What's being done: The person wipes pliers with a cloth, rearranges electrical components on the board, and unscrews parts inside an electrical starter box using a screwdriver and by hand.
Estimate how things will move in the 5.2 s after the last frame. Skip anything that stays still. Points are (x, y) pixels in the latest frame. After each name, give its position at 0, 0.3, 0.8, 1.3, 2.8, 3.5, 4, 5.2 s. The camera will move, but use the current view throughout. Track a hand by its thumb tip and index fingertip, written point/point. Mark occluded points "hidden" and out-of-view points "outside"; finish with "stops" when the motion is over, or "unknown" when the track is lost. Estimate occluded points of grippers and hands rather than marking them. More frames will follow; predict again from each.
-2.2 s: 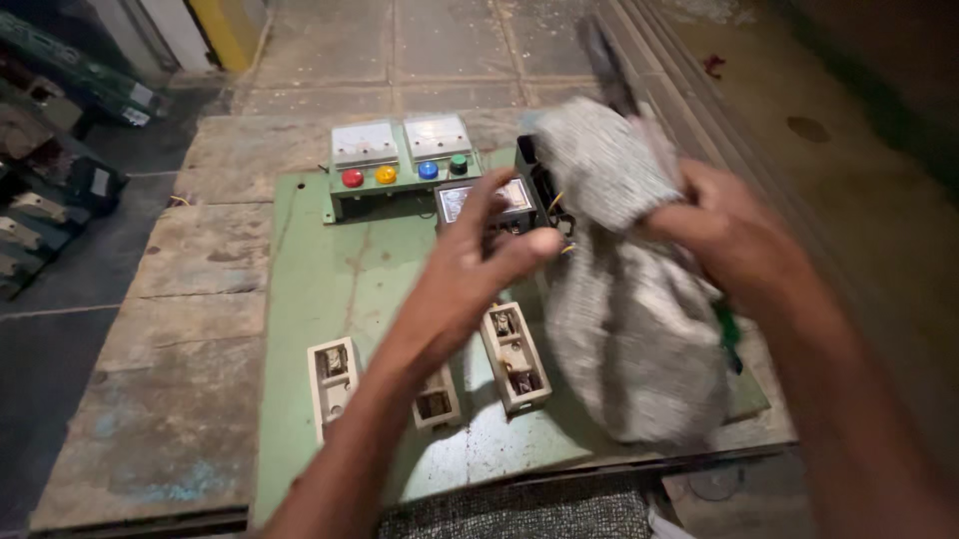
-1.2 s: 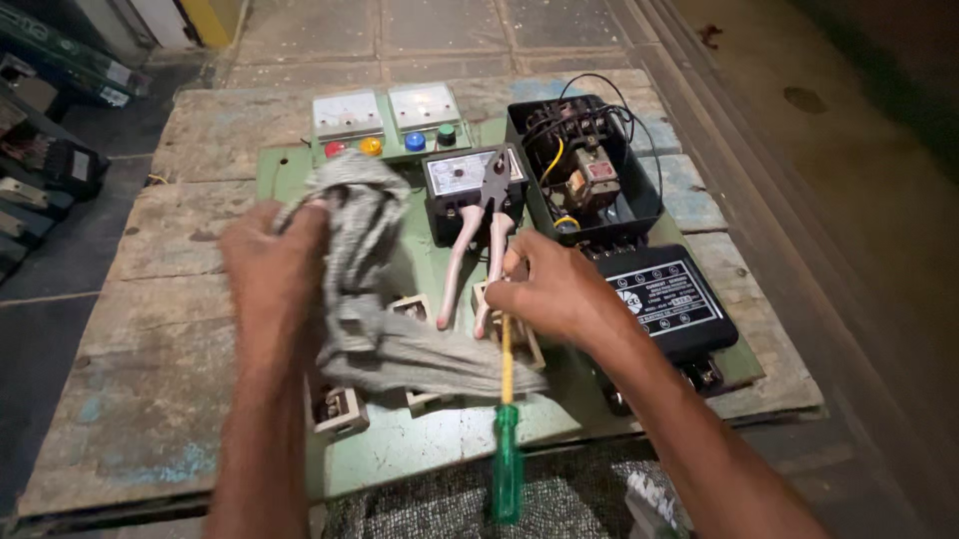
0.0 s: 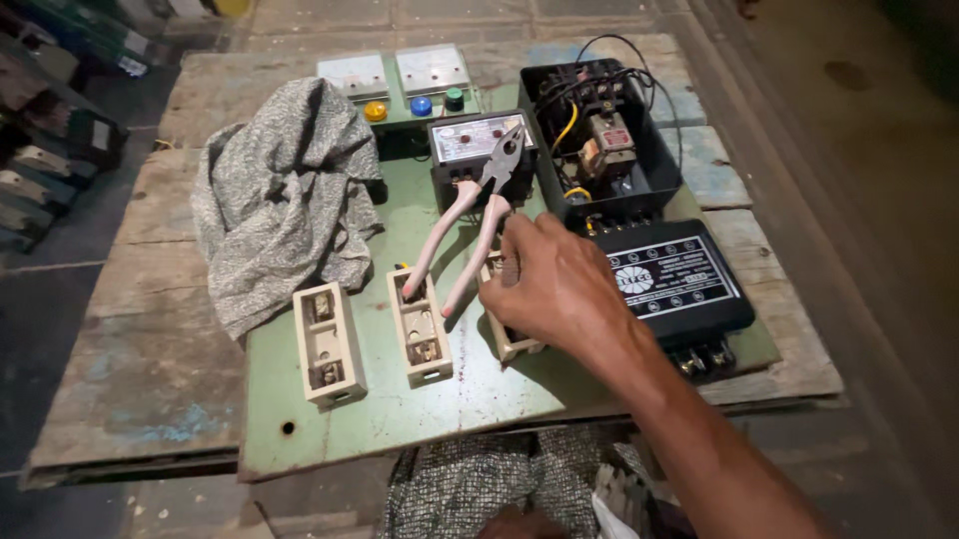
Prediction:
grey patterned cloth: (285, 202) (285, 202) (285, 202) (285, 202) (285, 202) (232, 195) (161, 282) (169, 259)
pink-handled pliers: (479, 202) (479, 202) (479, 202) (479, 202) (473, 188) (428, 225) (432, 219) (421, 219)
green-handled screwdriver: hidden hidden hidden (411, 237) (397, 210) (379, 229) stops
brown abrasive disc: (509, 266) (507, 265) (519, 261) (510, 208) (424, 230) (412, 234) stops
left hand: outside outside (563, 533)/(559, 523) (410, 156)/(420, 174) (373, 208)/(379, 173) (150, 203)/(117, 172) (255, 231)/(209, 214) (313, 254)/(321, 277)
right hand: (496, 286)/(517, 262) (489, 281)/(511, 255) (502, 288)/(526, 270) (454, 133)/(469, 181) (428, 240)/(503, 149) (400, 244)/(450, 212) (438, 231)/(444, 197) (667, 251)/(661, 224)

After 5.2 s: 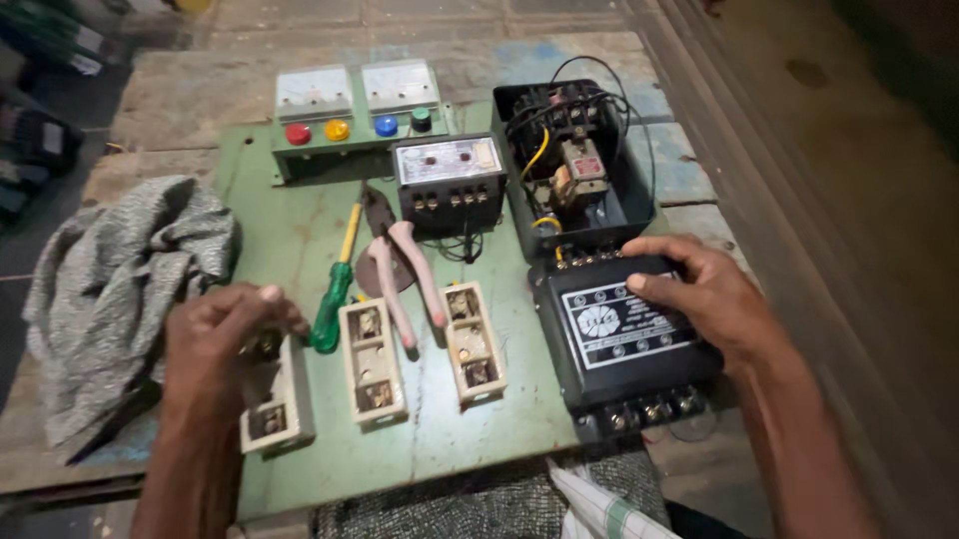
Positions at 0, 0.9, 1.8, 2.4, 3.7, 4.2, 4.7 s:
pink-handled pliers: (394, 252) (394, 252) (394, 252) (385, 256) (384, 215) stops
green-handled screwdriver: (342, 269) (342, 269) (342, 227) (333, 224) (659, 71) outside outside
left hand: (276, 299)/(285, 321) (332, 222)/(326, 229) (349, 213)/(332, 216) (349, 196)/(323, 187) (563, 140)/(545, 140) (575, 132)/(590, 124) (537, 131)/(562, 107)
right hand: (634, 286)/(628, 257) (598, 200)/(612, 202) (467, 192)/(453, 157) (393, 246)/(381, 223) outside/(703, 22) outside outside

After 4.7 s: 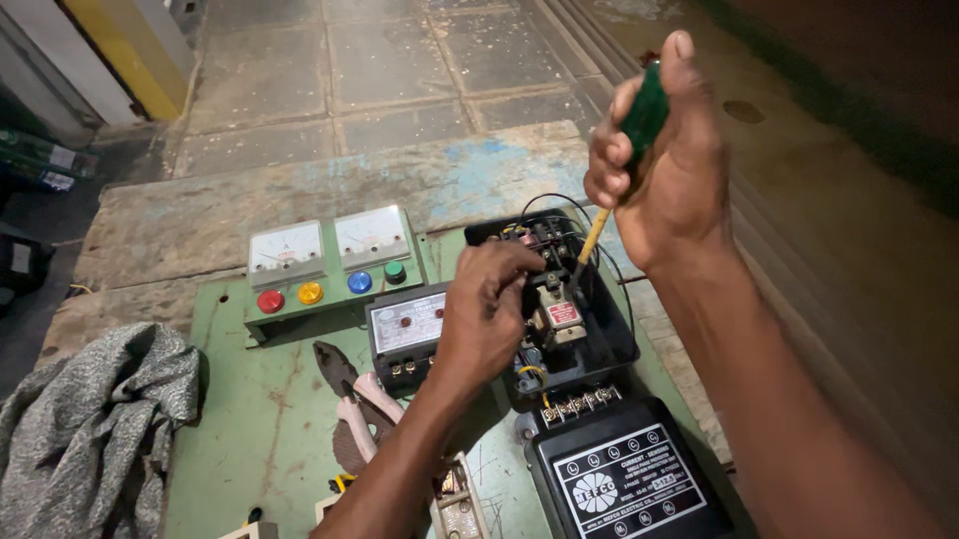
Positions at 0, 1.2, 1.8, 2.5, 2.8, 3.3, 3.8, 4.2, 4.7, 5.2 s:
green-handled screwdriver: (619, 180) (589, 190) (603, 191) (628, 191) (614, 193) (574, 198) (579, 204) (600, 201) (599, 203) (593, 186)
left hand: (515, 287)/(538, 262) (545, 279)/(554, 270) (542, 279)/(553, 264) (517, 307)/(555, 279) (516, 307)/(553, 282) (511, 307)/(546, 284) (523, 300)/(542, 269) (561, 258)/(573, 231) (576, 246)/(574, 246) (556, 257)/(567, 246)
right hand: (694, 43)/(627, 112) (639, 52)/(595, 150) (656, 70)/(616, 163) (719, 60)/(667, 151) (693, 58)/(641, 156) (597, 77)/(560, 145) (618, 73)/(579, 145) (649, 68)/(604, 138) (656, 127)/(595, 160) (587, 225)/(571, 199)

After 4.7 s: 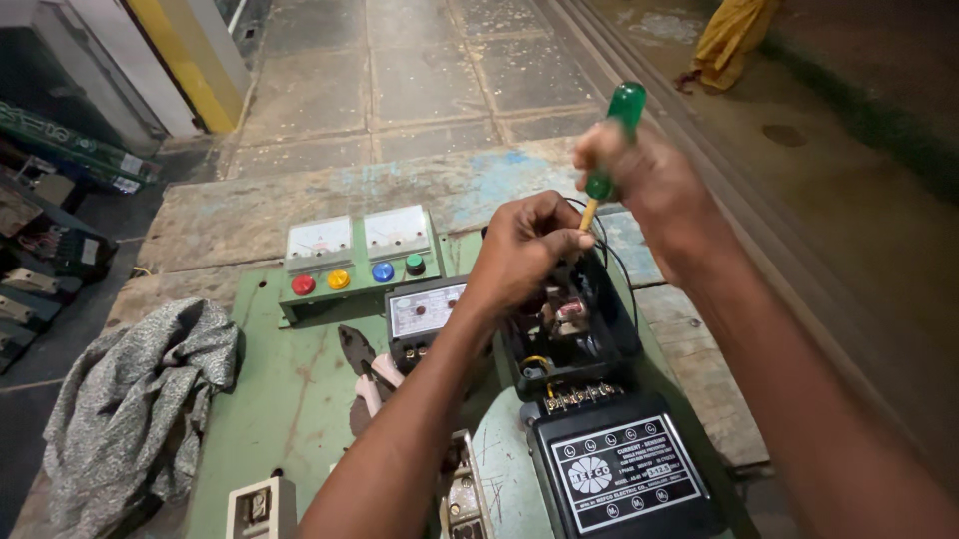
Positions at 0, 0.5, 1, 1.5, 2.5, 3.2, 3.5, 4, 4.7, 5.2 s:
green-handled screwdriver: (598, 190) (599, 180) (603, 176) (619, 176) (604, 178) (602, 182) (596, 182) (599, 182) (609, 186) (611, 184)
left hand: (584, 239)/(582, 239) (565, 250)/(576, 240) (557, 252)/(566, 245) (538, 289)/(548, 267) (541, 292)/(550, 267) (558, 295)/(564, 268) (556, 295)/(564, 270) (548, 295)/(565, 268) (544, 296)/(564, 265) (544, 305)/(563, 257)
right hand: (647, 117)/(596, 152) (592, 216)/(579, 193) (592, 223)/(580, 203) (583, 223)/(587, 211) (581, 233)/(582, 208) (576, 233)/(576, 212) (576, 236)/(573, 204) (578, 236)/(576, 218) (585, 236)/(585, 213) (590, 228)/(585, 197)

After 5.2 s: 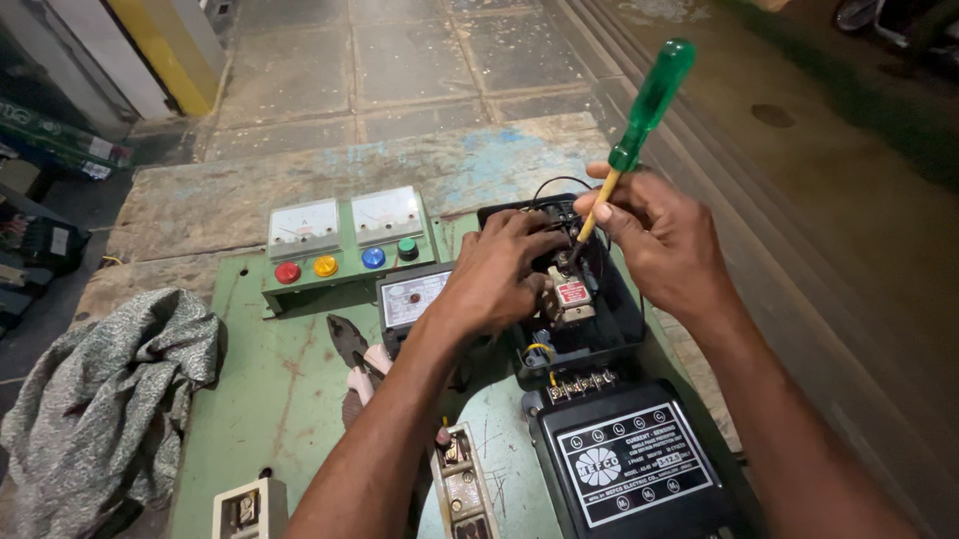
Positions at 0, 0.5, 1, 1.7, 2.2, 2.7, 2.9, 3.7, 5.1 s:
green-handled screwdriver: (620, 160) (634, 162) (624, 160) (618, 168) (627, 163) (644, 167) (637, 167) (628, 164) (643, 146)
left hand: (546, 289)/(566, 239) (549, 313)/(559, 245) (567, 335)/(555, 240) (565, 334)/(557, 243) (566, 336)/(559, 239) (568, 329)/(560, 238) (568, 329)/(560, 237) (570, 331)/(561, 241) (499, 248)/(482, 246)
right hand: (598, 207)/(592, 175) (595, 212)/(596, 182) (592, 206)/(594, 185) (595, 219)/(588, 182) (595, 210)/(594, 184) (594, 208)/(601, 195) (599, 210)/(601, 178) (605, 209)/(594, 180) (602, 180)/(602, 162)

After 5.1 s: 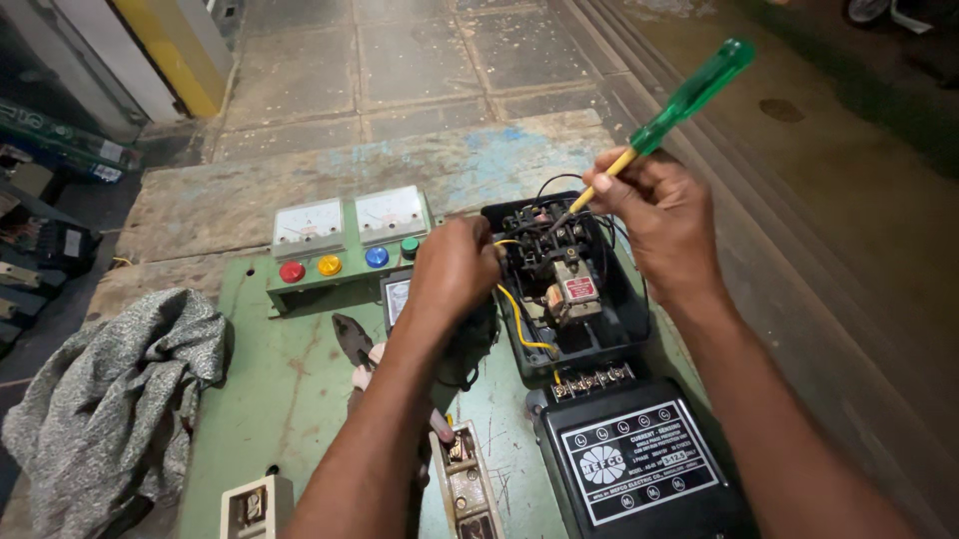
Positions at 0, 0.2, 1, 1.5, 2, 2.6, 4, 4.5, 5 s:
green-handled screwdriver: (641, 144) (638, 150) (573, 278) (577, 250) (666, 159) (483, 240) (566, 241) (601, 228) (631, 161)
metal contactor part with red label: (578, 289) (578, 289) (578, 296) (586, 273) (634, 193) (485, 277) hidden (290, 347) (290, 347)
left hand: (499, 248)/(482, 246) (508, 258)/(484, 249) (486, 252)/(487, 231) (497, 252)/(484, 238) (498, 245)/(492, 225) (489, 342)/(469, 226) (400, 341)/(367, 275) (543, 271)/(554, 244) (521, 258)/(523, 225)
right hand: (601, 178)/(601, 160) (597, 184)/(595, 166) (570, 342)/(562, 232) (580, 316)/(554, 231) (643, 241)/(642, 153) (488, 329)/(475, 221) (557, 200)/(532, 199) (695, 111)/(603, 199) (760, 46)/(650, 136)

